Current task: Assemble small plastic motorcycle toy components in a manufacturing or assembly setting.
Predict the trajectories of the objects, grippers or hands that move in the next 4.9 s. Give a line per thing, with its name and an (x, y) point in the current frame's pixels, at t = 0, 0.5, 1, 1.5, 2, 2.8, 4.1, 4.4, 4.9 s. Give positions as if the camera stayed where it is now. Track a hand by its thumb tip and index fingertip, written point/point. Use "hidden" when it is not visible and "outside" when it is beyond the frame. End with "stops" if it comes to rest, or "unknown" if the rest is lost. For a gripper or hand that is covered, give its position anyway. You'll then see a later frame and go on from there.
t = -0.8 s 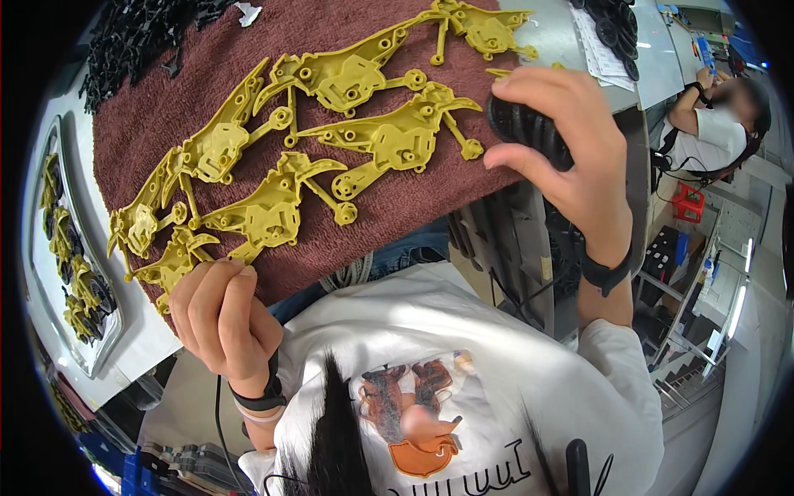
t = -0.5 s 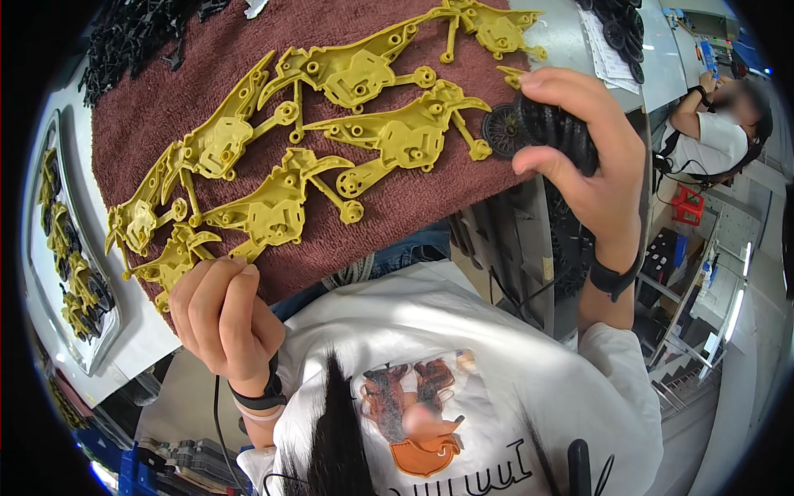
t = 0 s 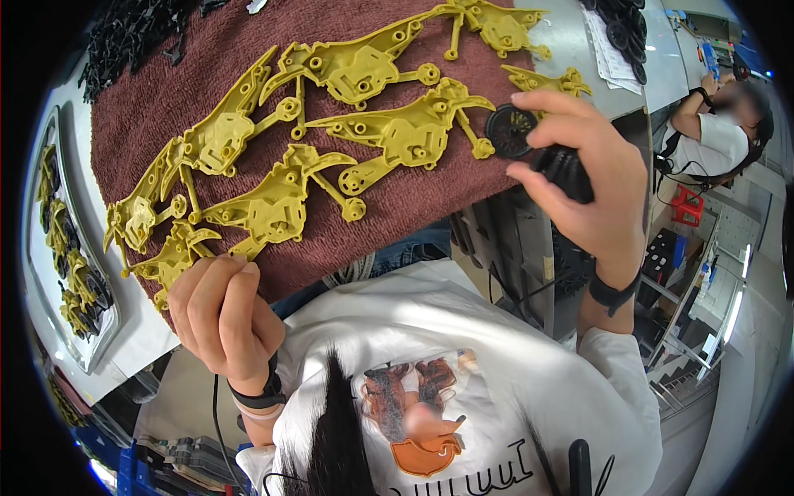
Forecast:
stack of black toy wheels: (564, 167) (568, 150) (529, 168) (555, 187) (503, 160) (451, 197) (385, 245) (458, 239) (453, 241)
black spoked toy wheel: (510, 130) (524, 122) (514, 128) (500, 136) stops
black spoked toy wheel: hidden hidden (492, 150) (511, 137) stops
black spoked toy wheel: hidden hidden hidden hidden hidden (394, 164) hidden (368, 180) (368, 180)
black spoked toy wheel: hidden hidden hidden hidden hidden hidden (342, 208) (338, 208) (357, 213)
left hand: (239, 274)/(246, 265) (241, 275)/(246, 266) (236, 277)/(242, 267) (243, 277)/(249, 266) (259, 255)/(274, 210) (281, 248)/(255, 219) (268, 250)/(253, 227) stops
right hand: (524, 166)/(536, 138) (531, 151)/(541, 118) (478, 191)/(499, 132) (496, 204)/(515, 144) (477, 170)/(434, 150) (410, 223)/(362, 155) (378, 234)/(304, 219) (406, 221)/(367, 210) (381, 247)/(373, 172)

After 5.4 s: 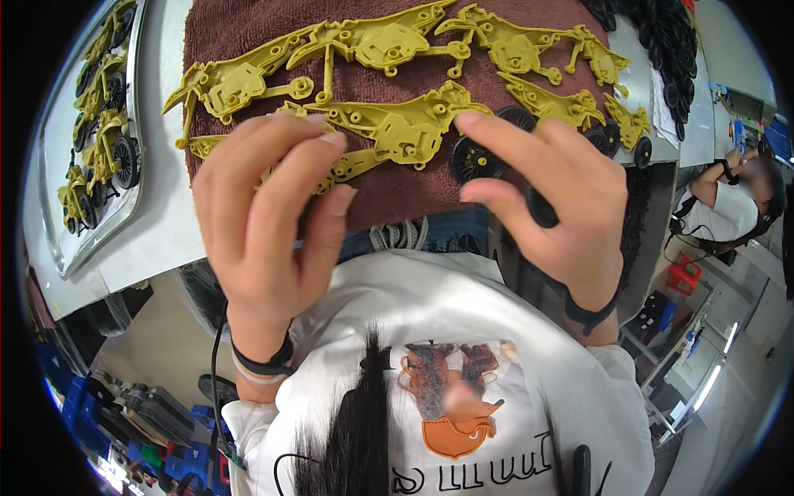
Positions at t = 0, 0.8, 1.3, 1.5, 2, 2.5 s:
stack of black toy wheels: (543, 202) (445, 183) (442, 185) (438, 194) (414, 185) (355, 202)
black spoked toy wheel: hidden hidden (347, 177) (371, 173) (356, 164) (309, 176)
left hand: (340, 181)/(334, 136) (232, 198)/(202, 158) (227, 209)/(216, 166) (231, 204)/(222, 167) (235, 198)/(224, 167) (246, 194)/(219, 166)
right hand: (476, 196)/(476, 126) (408, 187)/(360, 129) (392, 197)/(364, 147) (391, 207)/(371, 137) (374, 204)/(345, 129) (319, 221)/(276, 151)

